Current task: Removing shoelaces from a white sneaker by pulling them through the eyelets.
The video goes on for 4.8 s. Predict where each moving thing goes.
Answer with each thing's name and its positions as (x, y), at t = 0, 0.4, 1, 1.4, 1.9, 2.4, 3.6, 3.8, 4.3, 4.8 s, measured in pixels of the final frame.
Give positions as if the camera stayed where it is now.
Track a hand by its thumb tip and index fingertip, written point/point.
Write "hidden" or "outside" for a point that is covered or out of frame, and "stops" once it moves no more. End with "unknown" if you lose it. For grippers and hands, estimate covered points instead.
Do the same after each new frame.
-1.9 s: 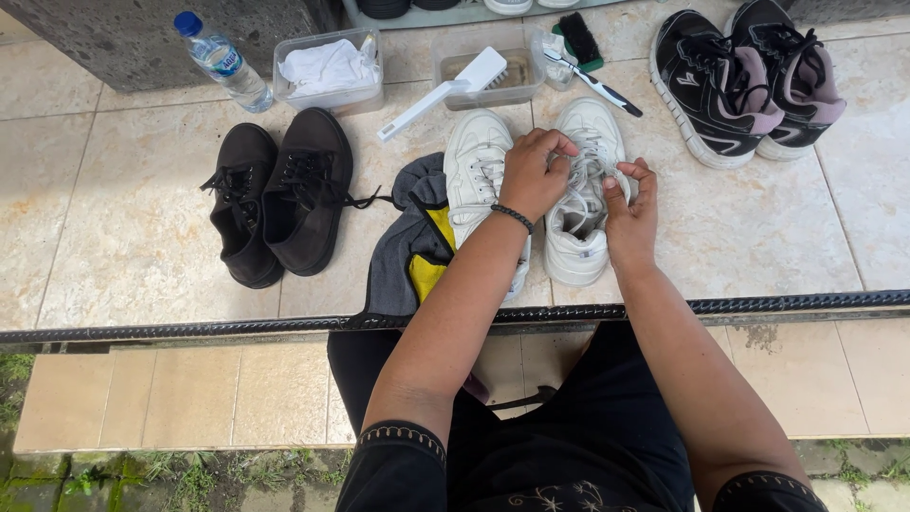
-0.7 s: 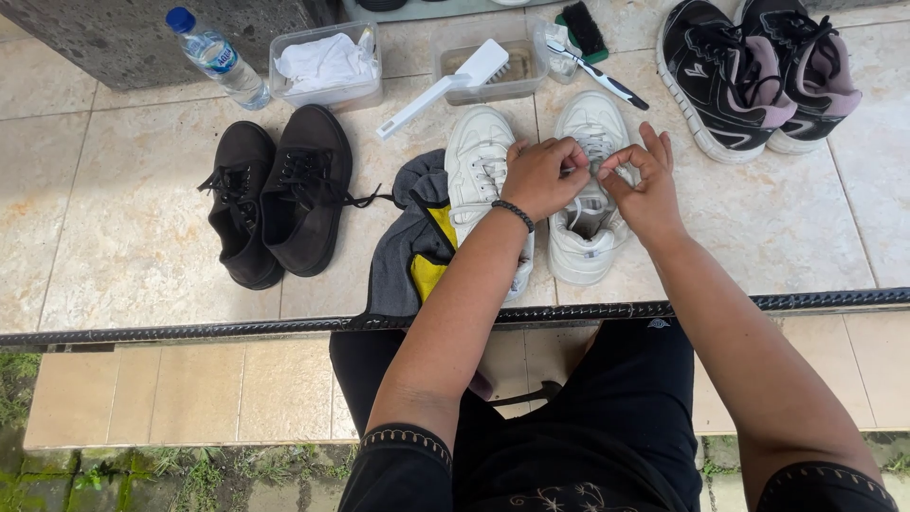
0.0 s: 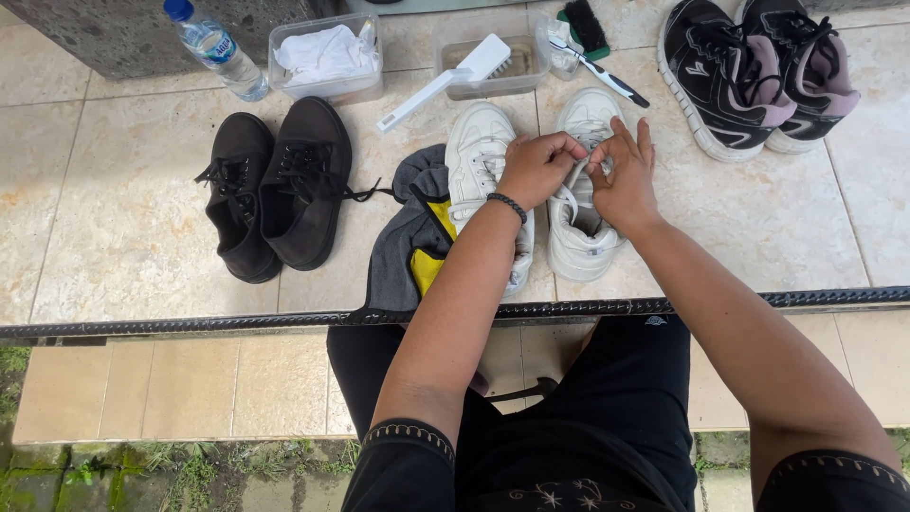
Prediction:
right hand: (589, 169)/(593, 166) (614, 153)/(619, 155) (593, 172)/(602, 149) (582, 168)/(598, 151) (596, 153)/(602, 153) (621, 145)/(639, 141) (644, 145)/(652, 154) (663, 150)/(672, 160) (579, 173)/(595, 161) (597, 158)/(606, 156)

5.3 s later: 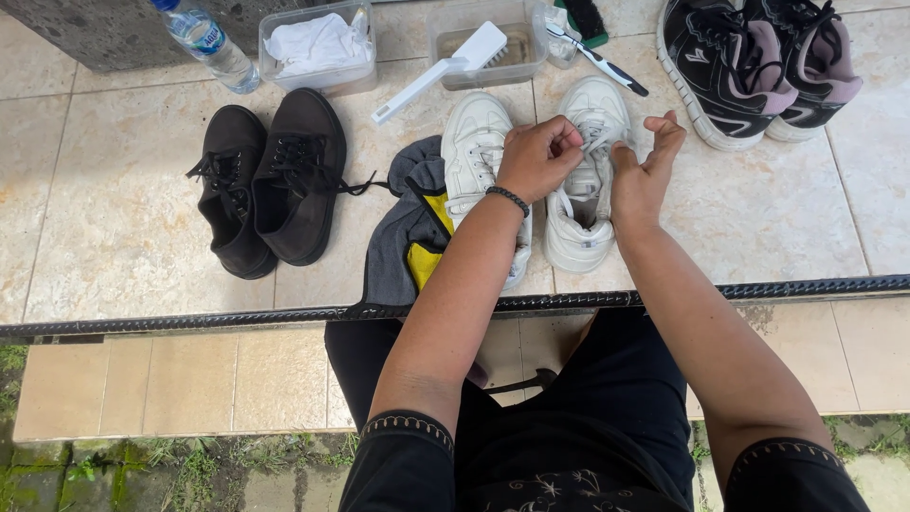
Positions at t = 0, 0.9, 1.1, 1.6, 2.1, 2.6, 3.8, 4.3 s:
white shoelace: (593, 151) (585, 153) (580, 166) (594, 151) (595, 161) stops
left hand: (580, 151)/(577, 148) (540, 120)/(564, 120) (519, 112)/(544, 113) (529, 115)/(551, 119) (594, 170)/(587, 135) (564, 163)/(574, 140) (581, 161)/(581, 139) (584, 162)/(583, 140)
right hand: (623, 141)/(650, 126) (635, 145)/(644, 133) (580, 208)/(574, 188) (659, 128)/(660, 119) (624, 148)/(640, 114) (619, 183)/(627, 148) (627, 171)/(624, 145) (615, 161)/(588, 140)

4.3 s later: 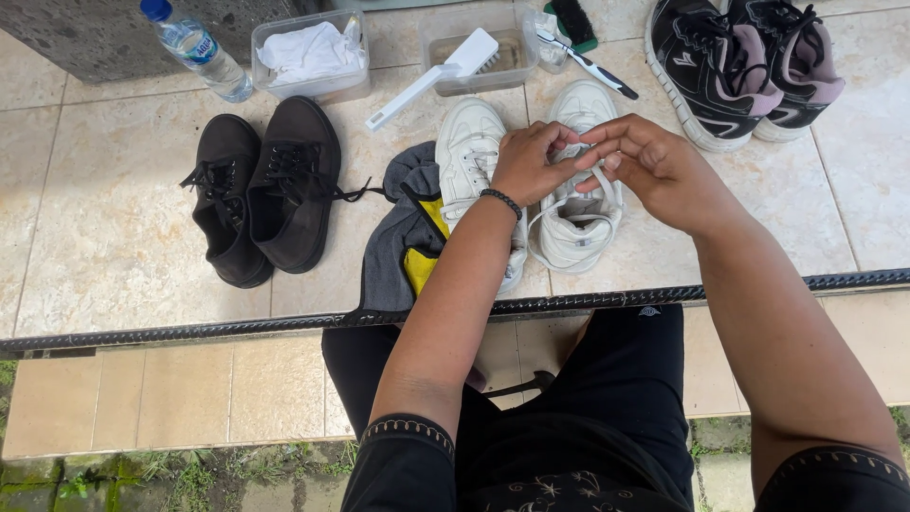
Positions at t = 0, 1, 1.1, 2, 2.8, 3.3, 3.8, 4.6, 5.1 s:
left hand: (578, 165)/(576, 144) (568, 155)/(575, 148) (570, 156)/(574, 150) (569, 140)/(573, 135) (561, 137)/(563, 136) (562, 157)/(560, 146) stops
right hand: (609, 164)/(582, 144) (603, 147)/(601, 142) (608, 142)/(604, 140) (593, 151)/(595, 146) (628, 133)/(612, 145) (626, 138)/(616, 141) (598, 147)/(596, 146) (600, 146)/(601, 147) (619, 133)/(621, 142)

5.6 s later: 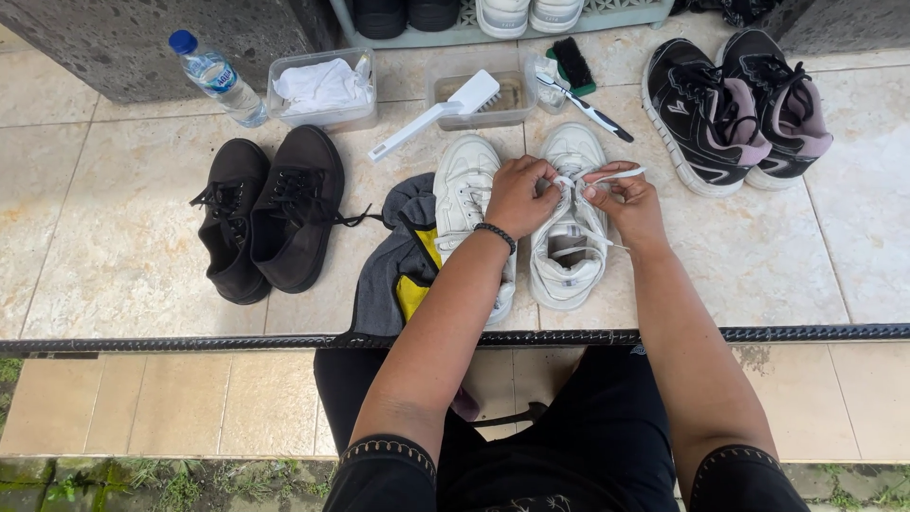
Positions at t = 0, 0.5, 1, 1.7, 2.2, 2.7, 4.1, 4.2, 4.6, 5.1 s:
left hand: (556, 189)/(551, 185) (557, 188)/(552, 185) (555, 191)/(551, 186) (557, 193)/(555, 188) (556, 186)/(555, 180) (523, 152)/(530, 149) (519, 145)/(522, 144) (501, 143)/(505, 141) (548, 186)/(561, 179) (543, 174)/(550, 169)
right hand: (580, 188)/(586, 175) (588, 181)/(593, 181) (612, 180)/(605, 182) (608, 182)/(604, 183) (607, 198)/(607, 157) (578, 219)/(594, 156) stops

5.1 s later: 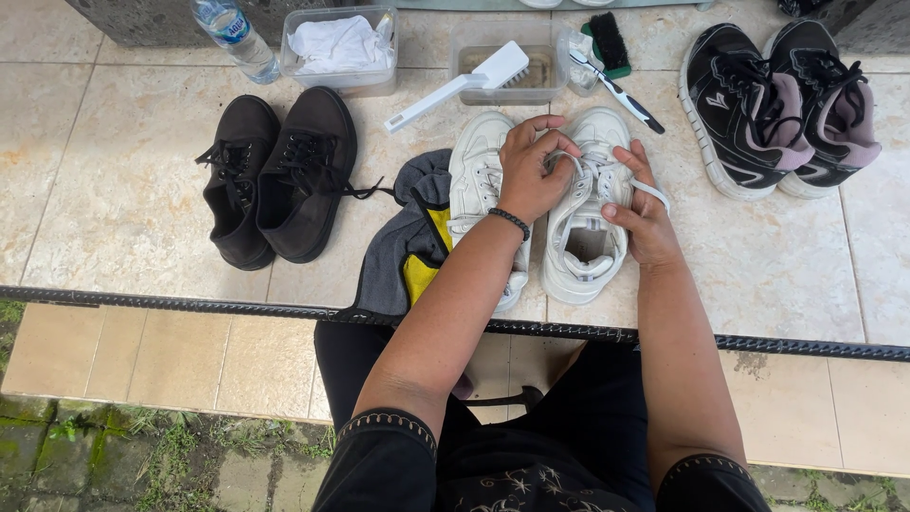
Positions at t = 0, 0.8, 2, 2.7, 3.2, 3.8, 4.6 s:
left hand: (566, 162)/(574, 158) (577, 175)/(589, 158) (561, 135)/(562, 140) (560, 153)/(559, 140) (586, 170)/(581, 168) (569, 140)/(563, 143) (581, 160)/(575, 163)

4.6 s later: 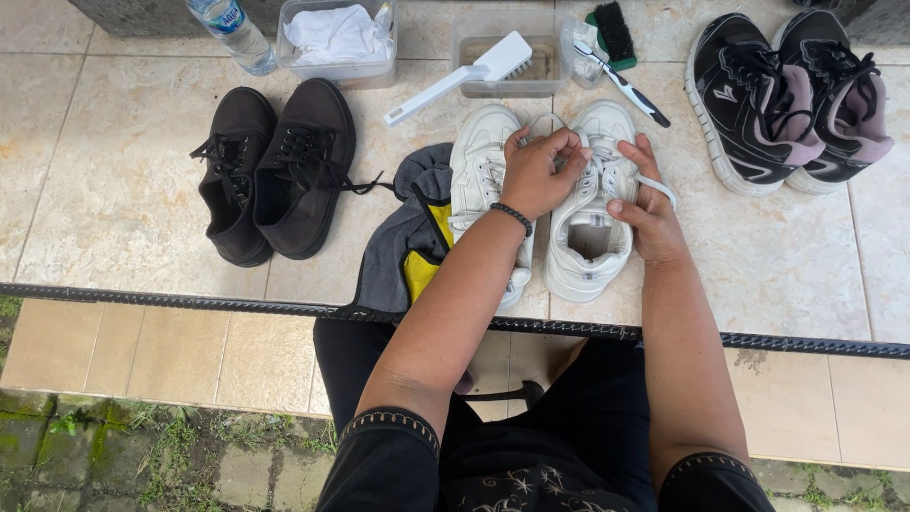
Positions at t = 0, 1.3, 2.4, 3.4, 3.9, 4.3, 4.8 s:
left hand: (585, 154)/(578, 157) (580, 153)/(582, 149) (584, 165)/(591, 148) (576, 166)/(595, 142) (590, 170)/(612, 152) (556, 144)/(583, 139) (583, 167)/(589, 155)
right hand: (606, 208)/(623, 145) (622, 182)/(621, 165) (644, 174)/(640, 189) (642, 184)/(635, 173) (604, 185)/(610, 172) (646, 167)/(627, 181) (668, 181)/(685, 190)

